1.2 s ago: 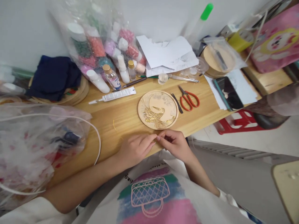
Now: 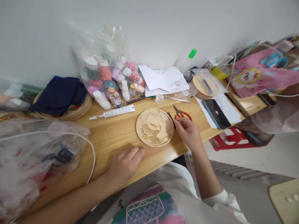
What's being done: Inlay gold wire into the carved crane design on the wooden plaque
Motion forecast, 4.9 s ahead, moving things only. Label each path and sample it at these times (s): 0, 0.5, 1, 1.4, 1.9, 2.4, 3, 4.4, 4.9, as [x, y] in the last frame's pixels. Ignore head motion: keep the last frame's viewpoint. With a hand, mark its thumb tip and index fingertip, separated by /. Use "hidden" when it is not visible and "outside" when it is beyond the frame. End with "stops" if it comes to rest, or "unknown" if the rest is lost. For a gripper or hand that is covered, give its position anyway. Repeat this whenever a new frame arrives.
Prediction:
left hand: [139, 154]/[144, 151] [136, 149]/[141, 147] [140, 150]/[143, 144] stops
right hand: [174, 122]/[173, 126] [171, 125]/[169, 120] [173, 115]/[173, 115] [171, 114]/[172, 115] [172, 123]/[170, 121] [175, 122]/[173, 120] [139, 112]/[139, 115] [185, 125]/[185, 117] [189, 109]/[183, 106]

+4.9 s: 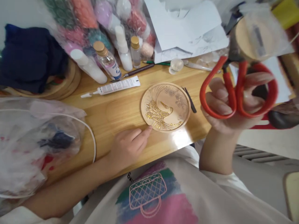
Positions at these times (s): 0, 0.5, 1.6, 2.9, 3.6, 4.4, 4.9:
red-handled scissors: [236, 78] [218, 81] [206, 97] [179, 120] [172, 119] [171, 121] [170, 122]
right hand: [236, 80]/[220, 76] [226, 85]/[219, 58] [265, 89]/[212, 94] [192, 128]/[169, 125] [174, 124]/[166, 130] [172, 128]/[166, 132] [170, 130]/[164, 132]

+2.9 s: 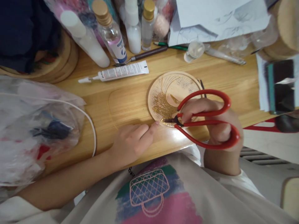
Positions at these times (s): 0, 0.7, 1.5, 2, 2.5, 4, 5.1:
red-handled scissors: [199, 120] [189, 117] [187, 120] [185, 121] [203, 108] [188, 113] [187, 114]
right hand: [220, 133]/[182, 124] [195, 126]/[178, 129] [193, 130]/[179, 131] [190, 132]/[176, 132] [213, 118]/[190, 120] [180, 121]/[178, 122] [178, 120]/[182, 124]

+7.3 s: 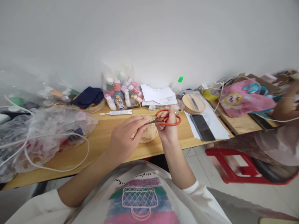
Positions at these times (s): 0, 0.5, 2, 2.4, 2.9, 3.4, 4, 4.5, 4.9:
red-handled scissors: [164, 119] [171, 120] [193, 125] [172, 125] [170, 128] [164, 124] stops
white glue tube: [121, 113] [121, 113] [121, 113] [121, 113] [121, 113] [121, 113] [114, 112] [132, 107] [148, 110]
small white glue cap: [102, 114] [102, 114] [102, 114] [102, 114] [102, 114] [102, 114] [102, 114] [126, 118] [130, 119]
long thin gold wire: [140, 106] [148, 110] [156, 93] stops
left hand: [144, 125]/[151, 121] [150, 127]/[158, 123] [151, 100]/[150, 100] [141, 114]/[138, 111] [132, 121]/[132, 117] [130, 122]/[132, 117] [127, 125]/[133, 124] [126, 121]/[132, 115] [129, 123]/[131, 119]
right hand: [174, 100]/[163, 117] [183, 102]/[168, 118] [204, 115]/[189, 122] [167, 126]/[168, 126] [175, 128]/[169, 128] [148, 126]/[147, 127] [125, 113]/[124, 114] [149, 116]/[144, 113] [157, 121]/[157, 112]

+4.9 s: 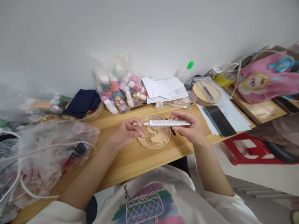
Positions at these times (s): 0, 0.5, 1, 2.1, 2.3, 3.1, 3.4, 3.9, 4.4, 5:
white glue tube: [168, 123] [165, 127] [145, 131] [137, 135] [136, 135] stops
small white glue cap: [136, 124] [136, 117] [140, 117] stops
short gold wire piece: hidden [140, 129] [143, 125] [147, 125] stops
left hand: [140, 136]/[139, 127] [139, 125]/[137, 119] [144, 122]/[140, 118] [145, 122]/[142, 117] stops
right hand: [173, 126]/[169, 114] [182, 118]/[175, 123] [167, 133]/[166, 132] [157, 138]/[157, 136] [156, 137]/[156, 137] [156, 137]/[156, 136] [156, 138]/[156, 136] stops

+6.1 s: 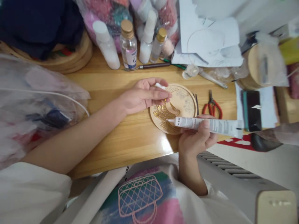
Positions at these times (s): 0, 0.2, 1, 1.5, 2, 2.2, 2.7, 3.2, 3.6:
white glue tube: [207, 126] [209, 121] hidden outside outside outside hidden [210, 74] [136, 76]
small white glue cap: [160, 86] [160, 87] hidden hidden hidden hidden hidden [152, 75] [107, 79]
short gold wire piece: [166, 101] [175, 101] hidden hidden hidden hidden hidden hidden hidden
right hand: [205, 120]/[198, 120] [214, 115]/[205, 116] unknown

